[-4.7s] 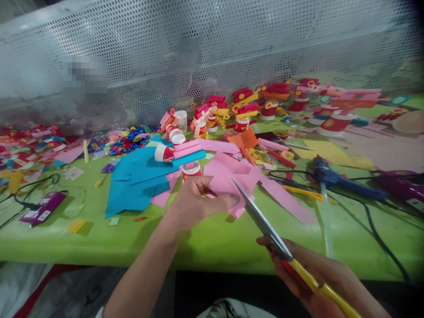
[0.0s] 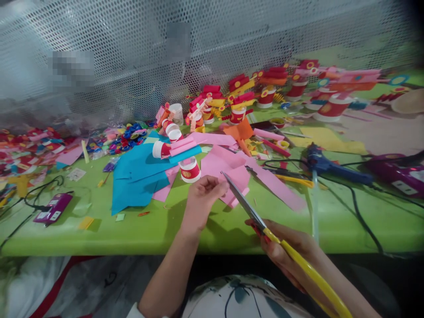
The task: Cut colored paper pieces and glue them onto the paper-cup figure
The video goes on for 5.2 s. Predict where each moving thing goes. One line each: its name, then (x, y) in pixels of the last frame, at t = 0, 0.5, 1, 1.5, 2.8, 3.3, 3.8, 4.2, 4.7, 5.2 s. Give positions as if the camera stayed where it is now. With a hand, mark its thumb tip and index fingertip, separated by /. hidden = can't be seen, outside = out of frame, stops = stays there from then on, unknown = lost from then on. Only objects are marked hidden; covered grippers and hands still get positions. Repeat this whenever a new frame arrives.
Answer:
scissors with yellow and red handles: (262, 226) (262, 229) (262, 232) (266, 237) (263, 234) (265, 227) (267, 229) (281, 203) (285, 194) (274, 208)
small pink paper circle: (223, 179) (221, 180) (219, 184) (221, 189) (219, 189) (220, 188) (221, 196) (242, 218) (246, 213) (232, 191)
left hand: (226, 180)/(223, 187) (221, 179)/(221, 184) (221, 181)/(221, 186) (225, 189)/(221, 191) (225, 189)/(219, 193) (224, 185)/(222, 188) (223, 190)/(217, 194) (247, 228)/(237, 219) (255, 226)/(243, 216) (235, 188)/(226, 199)
right hand: (261, 238)/(245, 224) (264, 242)/(247, 229) (266, 248)/(246, 232) (267, 250)/(250, 240) (262, 244)/(249, 241) (269, 237)/(251, 228) (278, 247)/(257, 233) (250, 225)/(257, 205) (247, 209)/(257, 202) unknown

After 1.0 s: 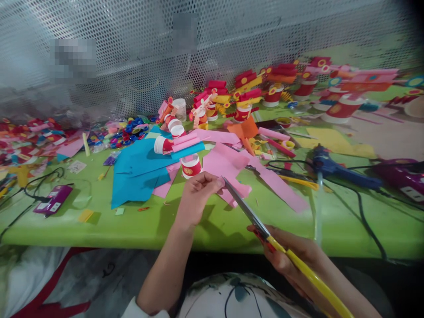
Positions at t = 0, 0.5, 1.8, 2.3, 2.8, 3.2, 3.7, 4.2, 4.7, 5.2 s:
scissors with yellow and red handles: (264, 233) (267, 238) (264, 235) (267, 228) (270, 230) (287, 205) (290, 195) (278, 209) (265, 225) (263, 224)
small pink paper circle: (222, 182) (223, 188) (221, 188) (222, 187) (223, 195) (244, 219) (248, 214) (236, 191) (233, 182) (232, 181)
left hand: (224, 179)/(223, 184) (228, 187)/(223, 190) (228, 188)/(221, 191) (227, 184)/(224, 186) (225, 188)/(219, 192) (249, 229)/(239, 218) (257, 226)/(245, 216) (238, 187)/(229, 198) (236, 179)/(230, 189) (237, 176)/(230, 189)
right hand: (268, 249)/(247, 232) (270, 252)/(250, 240) (264, 245)/(249, 241) (271, 239)/(252, 228) (281, 249)/(258, 233) (252, 226)/(260, 205) (250, 209)/(260, 202) unknown

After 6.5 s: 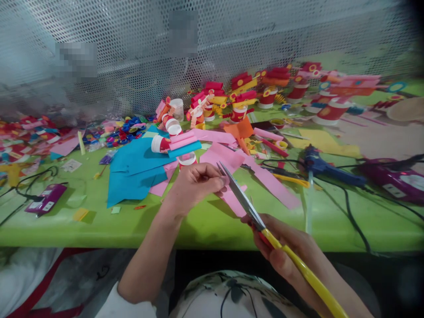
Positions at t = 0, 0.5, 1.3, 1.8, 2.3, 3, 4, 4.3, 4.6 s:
scissors with yellow and red handles: (259, 224) (261, 228) (266, 215) (266, 216) (278, 214) (276, 209) stops
notched pink paper scrap: (235, 204) (235, 204) (235, 204) (235, 204) (235, 204) (235, 204) (233, 192) stops
small pink paper circle: (225, 181) (224, 184) (210, 189) (197, 192) stops
left hand: (233, 181)/(222, 186) (228, 185)/(221, 187) (216, 190)/(209, 194) (199, 192)/(197, 189) (184, 184)/(187, 185) (216, 195)/(211, 189) (219, 196)/(223, 198) (218, 195)/(222, 198) (218, 197)/(218, 197)
right hand: (272, 254)/(243, 224) (277, 258)/(243, 230) (268, 227)/(255, 230) (265, 228)/(256, 228) (269, 220)/(260, 216) (264, 213)/(259, 217) (262, 215)/(262, 230) (258, 218)/(258, 225) (257, 217)/(267, 244)

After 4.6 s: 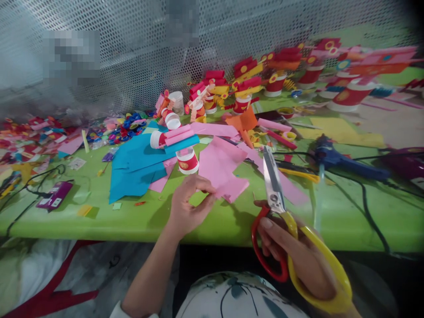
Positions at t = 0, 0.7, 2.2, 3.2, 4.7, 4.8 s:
scissors with yellow and red handles: (277, 204) (275, 203) (272, 221) (263, 221) (267, 223) (267, 222)
notched pink paper scrap: (229, 187) (228, 179) (211, 167) (222, 171) (226, 175) (226, 175)
left hand: (216, 193)/(215, 194) (223, 198)/(223, 182) (217, 178)/(218, 185) (231, 176)/(232, 185) (230, 180)/(230, 194) (230, 179)/(229, 192)
right hand: (257, 215)/(268, 243) (255, 216)/(261, 226) (297, 248)/(251, 210) (274, 249)/(244, 215) (291, 258)/(248, 218) (293, 256)/(249, 216)

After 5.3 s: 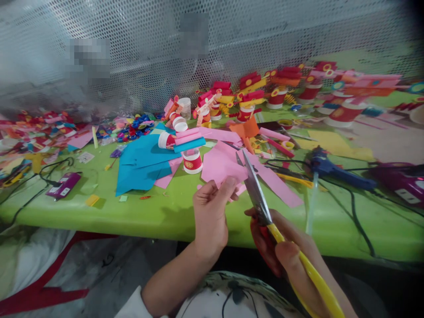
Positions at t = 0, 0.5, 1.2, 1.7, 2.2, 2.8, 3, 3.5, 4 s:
scissors with yellow and red handles: (265, 218) (264, 221) (270, 221) (284, 192) (279, 207) (274, 224) (275, 232) (266, 226) hidden
notched pink paper scrap: (231, 173) (230, 176) (226, 179) (248, 209) (250, 198) (240, 165) (239, 165) (234, 167) (240, 166)
left hand: (233, 175)/(232, 191) (230, 177)/(229, 189) (230, 177)/(222, 192) (248, 214)/(244, 212) (249, 212)/(240, 214) (240, 179)/(240, 186) (239, 178)/(240, 186) (239, 177)/(241, 185) (242, 180)/(241, 187)
right hand: (282, 240)/(248, 214) (283, 246)/(246, 217) (283, 240)/(251, 218) (257, 209)/(258, 202) unknown

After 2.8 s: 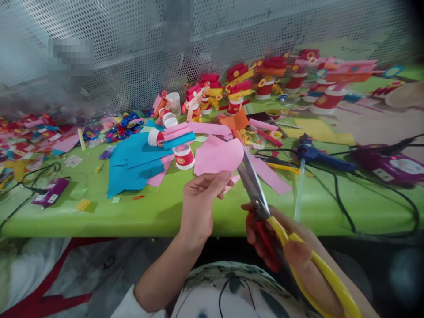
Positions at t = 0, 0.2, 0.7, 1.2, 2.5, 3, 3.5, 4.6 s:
scissors with yellow and red handles: (263, 212) (264, 219) (257, 215) hidden (257, 214) (255, 218) hidden hidden
notched pink paper scrap: (229, 157) (228, 157) (223, 159) (229, 158) (232, 160) (232, 163) (232, 168) (219, 181)
small pink paper circle: hidden hidden hidden hidden hidden hidden (222, 186) (211, 186)
left hand: (229, 171)/(229, 178) (229, 170)/(230, 178) (228, 169)/(230, 176) (231, 171)/(231, 179) (232, 173)/(231, 181) (227, 176)/(225, 184) (226, 181)/(222, 186) (213, 190)/(210, 193)
right hand: (296, 241)/(243, 208) (291, 255)/(246, 214) (280, 244)/(238, 214) unknown

